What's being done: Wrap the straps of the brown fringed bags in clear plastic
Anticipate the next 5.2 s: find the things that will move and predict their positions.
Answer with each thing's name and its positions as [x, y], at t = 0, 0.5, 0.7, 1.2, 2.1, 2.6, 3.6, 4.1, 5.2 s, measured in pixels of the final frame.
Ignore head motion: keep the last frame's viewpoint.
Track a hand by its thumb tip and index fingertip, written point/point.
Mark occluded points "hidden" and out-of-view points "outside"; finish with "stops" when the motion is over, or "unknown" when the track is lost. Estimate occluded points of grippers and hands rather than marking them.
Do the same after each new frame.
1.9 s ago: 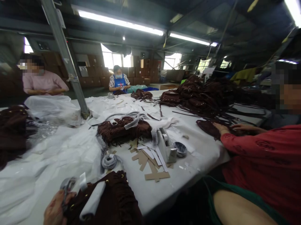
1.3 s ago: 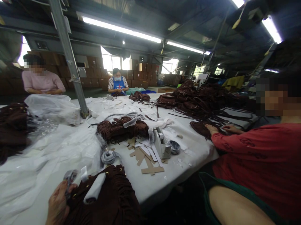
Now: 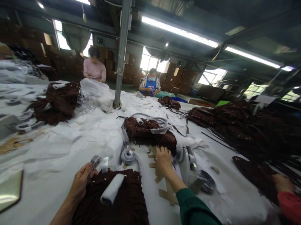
small white-faced cardboard piece: hidden hidden [156, 146] [156, 153] hidden hidden hidden hidden hidden
long brown cardboard strip: hidden hidden hidden hidden [155, 146] [161, 150] hidden hidden hidden
left hand: [93, 164]/[95, 167] [94, 162]/[93, 171] [94, 162]/[94, 169] [93, 161]/[100, 161] stops
right hand: [156, 155]/[155, 151] [151, 153]/[151, 155] [156, 142]/[154, 145] [155, 156]/[156, 154] [157, 152]/[157, 151] [162, 155]/[162, 156] [150, 154]/[148, 151] [153, 152]/[151, 153] [156, 159]/[156, 157]

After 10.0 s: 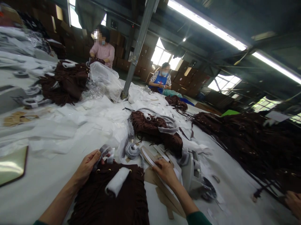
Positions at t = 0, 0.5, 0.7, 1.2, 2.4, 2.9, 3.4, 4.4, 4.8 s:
short cardboard piece: hidden hidden hidden hidden [150, 175] [150, 175] [150, 173] [110, 152] [109, 154]
long white and brown cardboard strip: [149, 157] [147, 156] [152, 163] [151, 164] hidden hidden hidden hidden hidden
left hand: [102, 151]/[107, 154] [102, 151]/[108, 153] [102, 151]/[108, 153] [103, 151]/[108, 154] [101, 153]/[102, 158] [100, 153]/[102, 157] [101, 152]/[104, 153] [102, 150]/[105, 155] [104, 154]/[104, 158]
right hand: [155, 165]/[155, 163] [152, 162]/[152, 164] [156, 159]/[156, 166] [159, 164]/[157, 167] [164, 183]/[163, 171] [157, 183]/[157, 176] [155, 174]/[155, 176] [113, 153]/[112, 161] [108, 152]/[105, 158]

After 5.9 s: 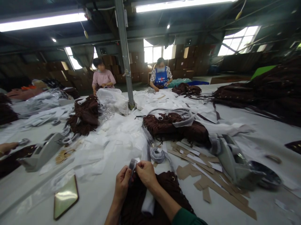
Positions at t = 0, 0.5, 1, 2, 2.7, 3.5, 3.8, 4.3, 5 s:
coiled bag strap in clear plastic: [133, 164] [135, 165] [149, 154] [140, 158] [143, 159] [143, 161] [142, 161] [144, 163] [142, 165]
short cardboard piece: [137, 162] [137, 163] [150, 156] [145, 161] [145, 161] hidden hidden hidden hidden
left hand: [131, 168]/[132, 175] [133, 168]/[135, 175] [149, 156]/[150, 161] [141, 155]/[144, 162] [146, 162]/[145, 171] [147, 164]/[147, 173] [146, 163]/[148, 169] [147, 164]/[149, 169] [145, 165]/[148, 170]
right hand: [134, 163]/[136, 171] [136, 165]/[137, 173] [151, 154]/[150, 159] [144, 166]/[144, 155] [146, 162]/[147, 161] [146, 162]/[145, 165] [144, 161]/[143, 165] [147, 160]/[146, 165] [145, 163]/[142, 165]

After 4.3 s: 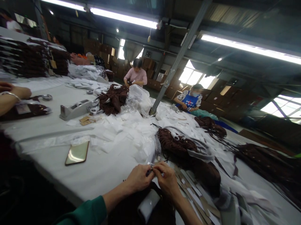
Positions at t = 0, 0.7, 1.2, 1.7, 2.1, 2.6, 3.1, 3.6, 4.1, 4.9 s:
coiled bag strap in clear plastic: [150, 168] [150, 169] [149, 169] [147, 175] [148, 174] [147, 175] [148, 178] [151, 183] [152, 183] [151, 179]
strip of clear tape: hidden hidden hidden hidden outside outside outside outside [153, 187] [151, 181]
left hand: [154, 172]/[153, 176] [152, 171]/[152, 177] [151, 170]/[150, 176] [151, 174]/[148, 180] [149, 178]/[147, 179] [149, 181]/[146, 180] [148, 188]/[147, 183] [151, 190]/[152, 190] [152, 190]/[152, 191] [151, 189]/[151, 189]
right hand: [155, 167]/[152, 172] [153, 169]/[150, 169] [153, 168]/[149, 170] [254, 220]/[250, 214] outside outside outside outside [154, 187]/[154, 198] [151, 182]/[154, 195]

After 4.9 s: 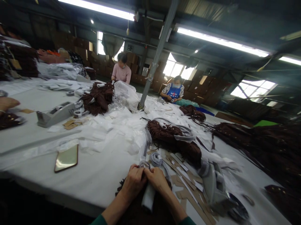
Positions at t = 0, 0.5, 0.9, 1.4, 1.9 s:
coiled bag strap in clear plastic: [145, 166] [141, 165] [138, 161] [138, 163] [141, 162]
left hand: [146, 173]/[146, 173] [142, 168]/[143, 168] [140, 164]/[140, 163] [138, 158]/[137, 165] [142, 164]/[140, 169]
right hand: [146, 168]/[149, 178] [144, 164]/[148, 174] [141, 159]/[144, 165] [139, 164]/[145, 164] [143, 163]/[142, 163]

